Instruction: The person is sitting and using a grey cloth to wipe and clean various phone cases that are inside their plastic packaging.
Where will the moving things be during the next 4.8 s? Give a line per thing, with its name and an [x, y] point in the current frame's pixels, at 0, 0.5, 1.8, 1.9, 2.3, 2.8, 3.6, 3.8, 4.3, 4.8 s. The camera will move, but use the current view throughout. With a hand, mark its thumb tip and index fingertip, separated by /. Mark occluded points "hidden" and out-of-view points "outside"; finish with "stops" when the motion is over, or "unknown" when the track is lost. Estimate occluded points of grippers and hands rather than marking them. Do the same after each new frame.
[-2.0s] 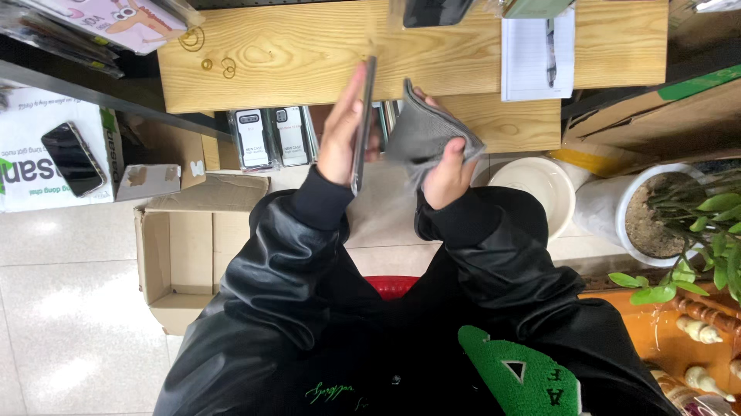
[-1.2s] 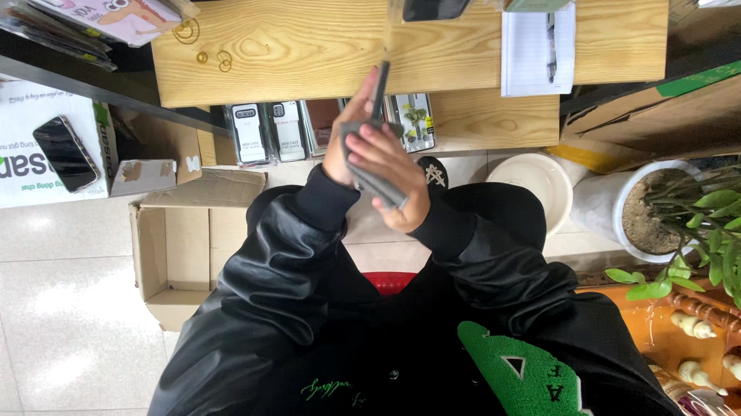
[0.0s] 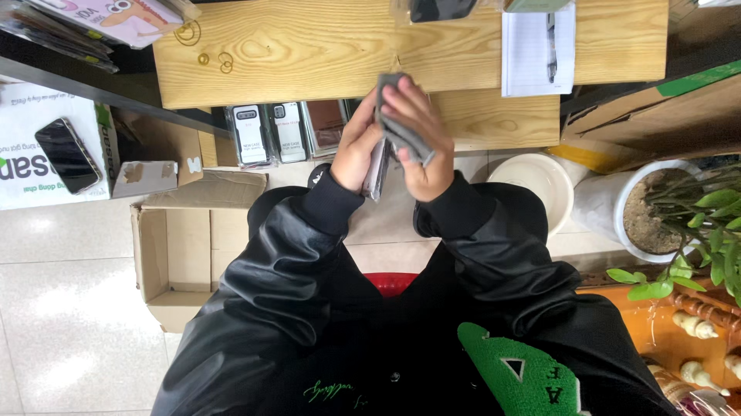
sunflower phone case in clear plastic sleeve: [379, 150] [340, 104] [348, 104] [331, 106] [274, 79] [357, 73] [365, 79] [333, 69] [355, 71] [378, 80]
grey cleaning cloth: [402, 121] [358, 186] [353, 160] [345, 171] [377, 167] [449, 103] [445, 105] [402, 129] [444, 101] [454, 104]
left hand: [389, 119]/[389, 81] [334, 84]/[315, 54] [322, 108]/[345, 83] [314, 105]/[316, 54] [244, 96]/[253, 68] [353, 94]/[365, 89] [362, 114]/[365, 100] [339, 98]/[346, 85] [352, 97]/[359, 83] [361, 97]/[357, 98]
right hand: [404, 150]/[383, 107] [368, 224]/[333, 191] [347, 210]/[325, 157] [340, 223]/[314, 173] [404, 148]/[372, 149] [488, 89]/[463, 71] [448, 100]/[428, 79] [426, 122]/[412, 109] [482, 83]/[455, 72] [423, 93]/[436, 84]

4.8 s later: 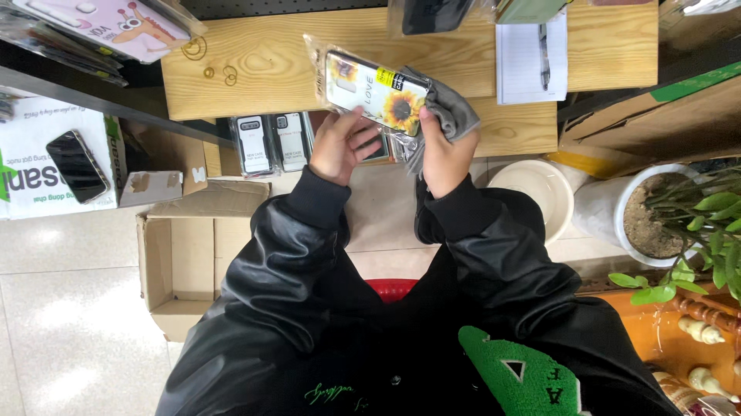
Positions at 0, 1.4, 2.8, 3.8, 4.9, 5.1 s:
sunflower phone case in clear plastic sleeve: [374, 90] [394, 163] [388, 134] [381, 145] [360, 128] [374, 135]
grey cleaning cloth: [448, 112] [409, 109] [434, 96] [391, 110] [401, 121] [416, 110]
left hand: [358, 107]/[355, 108] [402, 157]/[403, 107] [379, 137]/[367, 79] [372, 142]/[369, 83] [351, 137]/[348, 92] [366, 144]/[367, 102]
right hand: [418, 102]/[430, 93] [413, 120]/[404, 75] [442, 105]/[442, 84] [396, 130]/[394, 91] [396, 141]/[388, 102] [407, 126]/[411, 90]

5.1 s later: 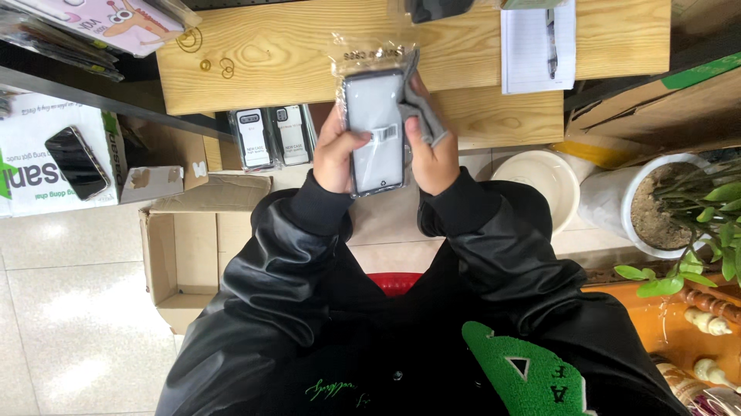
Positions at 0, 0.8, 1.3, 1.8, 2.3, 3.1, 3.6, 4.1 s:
sunflower phone case in clear plastic sleeve: [375, 128] [397, 148] [373, 172] [381, 161] [388, 150] [386, 183] [390, 165] [381, 175]
grey cleaning cloth: [418, 102] [431, 89] [380, 126] [402, 130] [446, 93] [407, 119] [426, 95] [395, 113]
left hand: [367, 138]/[368, 94] [400, 141]/[396, 95] [390, 131]/[392, 123] [386, 160]/[398, 159] [387, 145]/[392, 93] [393, 154]/[401, 125] [396, 135]/[398, 100] [388, 135]/[392, 101]
right hand: [409, 119]/[413, 81] [426, 100]/[423, 68] [364, 162]/[356, 125] [378, 167]/[364, 139] [444, 113]/[447, 76] [388, 153]/[376, 117] [434, 93]/[430, 74] [386, 148]/[372, 107]

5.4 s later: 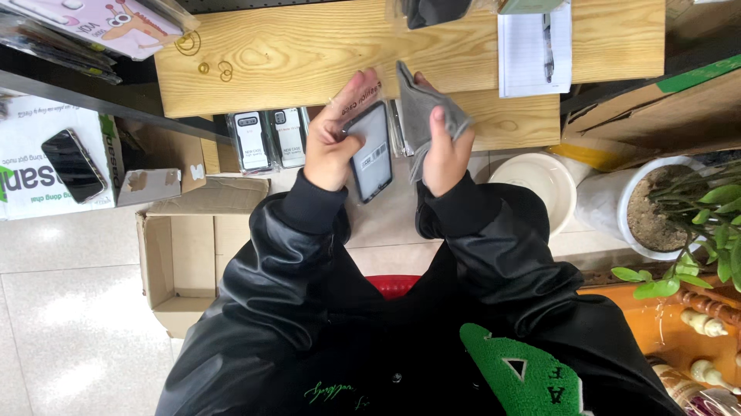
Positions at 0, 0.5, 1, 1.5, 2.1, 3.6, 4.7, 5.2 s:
sunflower phone case in clear plastic sleeve: [368, 150] [387, 176] [387, 171] [379, 201] [377, 174] [379, 163] [375, 191] [370, 173]
grey cleaning cloth: [426, 113] [398, 112] [416, 102] [392, 129] [403, 117] [410, 106] [379, 119] [389, 111]
left hand: [361, 144]/[360, 76] [386, 157]/[386, 89] [381, 153]/[383, 91] [391, 160]/[395, 125] [372, 160]/[369, 93] [368, 129]/[377, 86] [336, 122]/[370, 97] [369, 148]/[352, 79]
right hand: [434, 104]/[421, 83] [392, 123]/[399, 87] [394, 136]/[396, 98] [361, 179]/[346, 142] [399, 133]/[390, 115] [412, 128]/[406, 90] [361, 168]/[348, 127] [387, 133]/[372, 106]

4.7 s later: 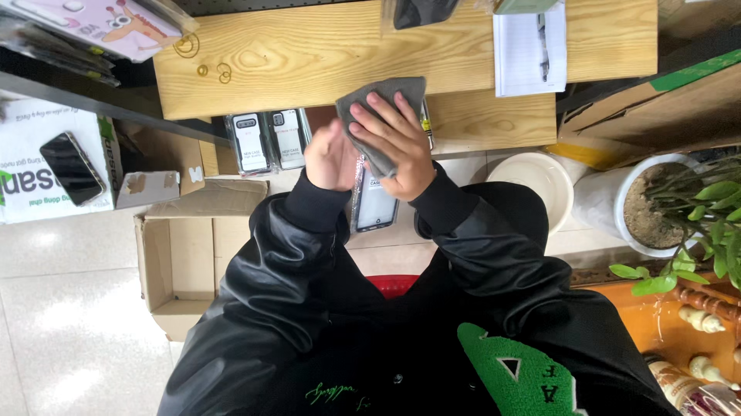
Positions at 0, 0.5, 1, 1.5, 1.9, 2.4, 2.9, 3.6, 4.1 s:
sunflower phone case in clear plastic sleeve: [374, 191] [369, 173] [368, 167] [366, 161] [379, 171] [379, 173] [374, 179] [367, 169] [380, 190]
grey cleaning cloth: [377, 119] [387, 111] [408, 101] [379, 118] [402, 105] [432, 89] [374, 114] [409, 107] [374, 125]
left hand: [334, 123]/[367, 97] [368, 148]/[350, 80] [361, 151]/[358, 77] [345, 143]/[352, 84] [367, 163]/[379, 104] [374, 158]/[384, 92] [375, 152]/[378, 112] [357, 149]/[358, 79] [378, 152]/[385, 104]
right hand: [360, 168]/[346, 127] [385, 133]/[370, 106] [413, 101]/[398, 92] [375, 145]/[369, 106] [406, 113]/[392, 79] [438, 107]/[417, 75] [367, 147]/[359, 113] [411, 107]/[396, 87] [365, 169]/[351, 126]

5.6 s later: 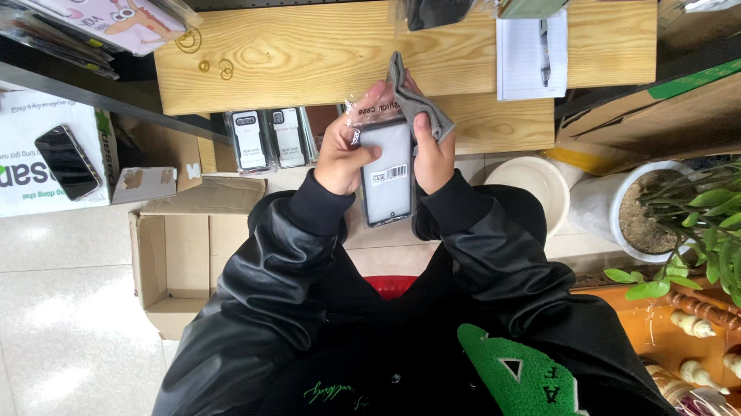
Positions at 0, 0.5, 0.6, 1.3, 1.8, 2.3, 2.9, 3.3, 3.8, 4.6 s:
sunflower phone case in clear plastic sleeve: [386, 169] [384, 174] [381, 168] [384, 180] [380, 180] [362, 152] [358, 114] [326, 95] [368, 97] [381, 129]
grey cleaning cloth: [418, 101] [424, 94] [432, 99] [422, 96] [390, 112] [414, 106] [408, 121] [401, 118] [364, 136] [441, 88]
left hand: [385, 154]/[381, 90] [380, 159]/[381, 97] [381, 158]/[383, 90] [385, 170]/[404, 107] [387, 163]/[400, 127] [348, 136]/[353, 73] [343, 113]/[328, 58] [327, 106]/[318, 77] [329, 106]/[363, 85] [366, 124]/[374, 93]
right hand: [417, 114]/[406, 81] [431, 97]/[433, 86] [439, 101]/[438, 84] [438, 92]/[441, 84] [393, 129]/[381, 99] [421, 103]/[412, 95] [380, 126]/[387, 103] [390, 138]/[389, 106] [359, 172]/[346, 125] [473, 67]/[458, 71]

